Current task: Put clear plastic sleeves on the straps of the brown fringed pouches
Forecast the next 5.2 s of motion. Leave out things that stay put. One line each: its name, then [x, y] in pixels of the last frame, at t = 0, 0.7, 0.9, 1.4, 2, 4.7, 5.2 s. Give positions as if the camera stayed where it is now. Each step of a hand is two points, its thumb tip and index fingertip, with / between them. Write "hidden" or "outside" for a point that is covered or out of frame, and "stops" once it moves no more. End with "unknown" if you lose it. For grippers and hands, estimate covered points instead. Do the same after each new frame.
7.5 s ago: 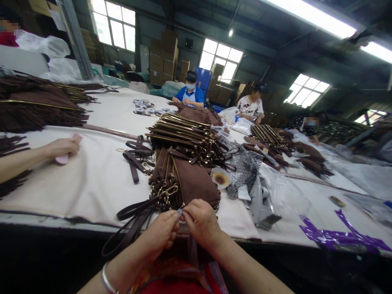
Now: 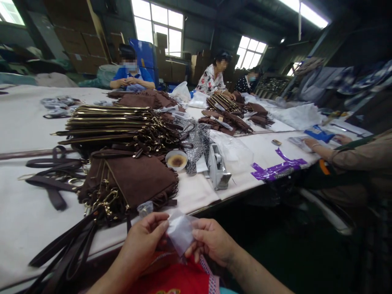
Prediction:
bunch of clear plastic sleeves: [181, 232] [173, 238] [164, 240] [156, 245] [161, 247] [232, 150] [242, 160]
clear plastic sleeve: hidden hidden hidden [120, 262] [111, 233] hidden hidden
left hand: [174, 221]/[171, 218] [167, 223]/[164, 221] [152, 232]/[156, 230] [116, 254]/[121, 257] [107, 224]/[114, 229] unknown
right hand: [191, 233]/[183, 234] [180, 234]/[177, 240] [169, 236]/[169, 242] [158, 242]/[160, 248] [164, 242]/[166, 253] [229, 155]/[230, 154] [246, 156]/[243, 160]

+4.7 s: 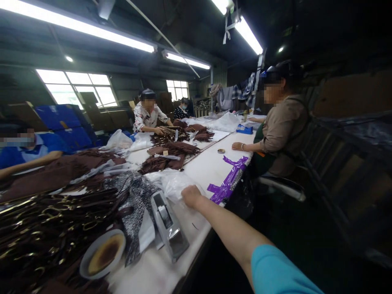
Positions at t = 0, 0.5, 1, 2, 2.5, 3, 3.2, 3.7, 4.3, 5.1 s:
bunch of clear plastic sleeves: [181, 189] [191, 200] [174, 268] [164, 290] [181, 191] hidden hidden hidden hidden hidden
right hand: [180, 198]/[182, 195] [190, 195]/[193, 199] [173, 258]/[184, 257] [168, 265]/[171, 273] [180, 187]/[184, 192] outside outside unknown

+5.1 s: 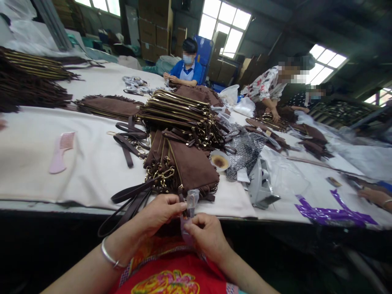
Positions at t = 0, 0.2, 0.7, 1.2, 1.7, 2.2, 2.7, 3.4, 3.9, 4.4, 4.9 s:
clear plastic sleeve: [186, 229] [186, 229] [181, 218] [172, 209] [171, 206] [171, 203] [174, 202] [177, 198] [171, 193] [169, 192] [172, 190]
left hand: [188, 204]/[181, 212] [187, 205]/[178, 213] [179, 198]/[180, 204] [172, 198]/[173, 207] [170, 195]/[171, 205] [171, 196]/[172, 203] [173, 198]/[176, 199] [181, 193]/[180, 198] [177, 194]/[174, 198] [170, 196]/[175, 199] [177, 194]/[177, 193]
right hand: [188, 225]/[188, 232] [187, 225]/[188, 231] [182, 211]/[185, 219] [175, 201]/[176, 213] [174, 201]/[175, 216] [177, 205]/[175, 214] [182, 199]/[181, 196] [186, 190]/[184, 192] [180, 193]/[178, 193] [175, 188]/[173, 188] [176, 189]/[176, 191]

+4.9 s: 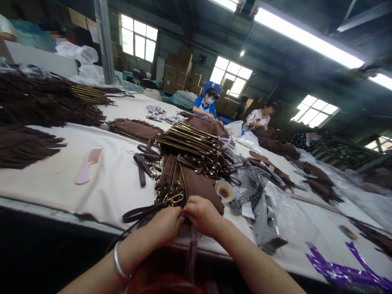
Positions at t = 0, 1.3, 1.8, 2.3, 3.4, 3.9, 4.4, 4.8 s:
clear plastic sleeve: [183, 216] hidden hidden [188, 212] [188, 221] [187, 224] [186, 221] [187, 219]
right hand: [187, 215]/[186, 218] [313, 222]/[307, 220] [287, 226]/[287, 231] [276, 251]/[278, 259] [187, 217]/[189, 227] [190, 224]/[187, 224] [190, 223]/[188, 229] [189, 218]/[189, 228]

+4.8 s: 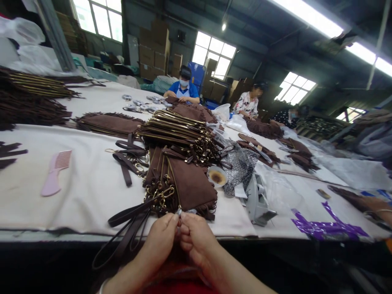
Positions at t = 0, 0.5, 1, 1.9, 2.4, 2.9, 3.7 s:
brown fringed pouch: [192, 185] [192, 185] [195, 184] [234, 168] hidden hidden hidden
brown fringed pouch: hidden hidden hidden hidden [218, 174] [191, 186] [189, 188]
left hand: [181, 213]/[179, 227] [175, 213]/[166, 223] [189, 199]/[183, 208] [260, 94]/[251, 100] [239, 174]/[237, 178] [162, 179]/[161, 180] [166, 207]/[162, 212]
right hand: [181, 212]/[182, 222] [178, 210]/[180, 222] [198, 236]/[191, 231] unknown

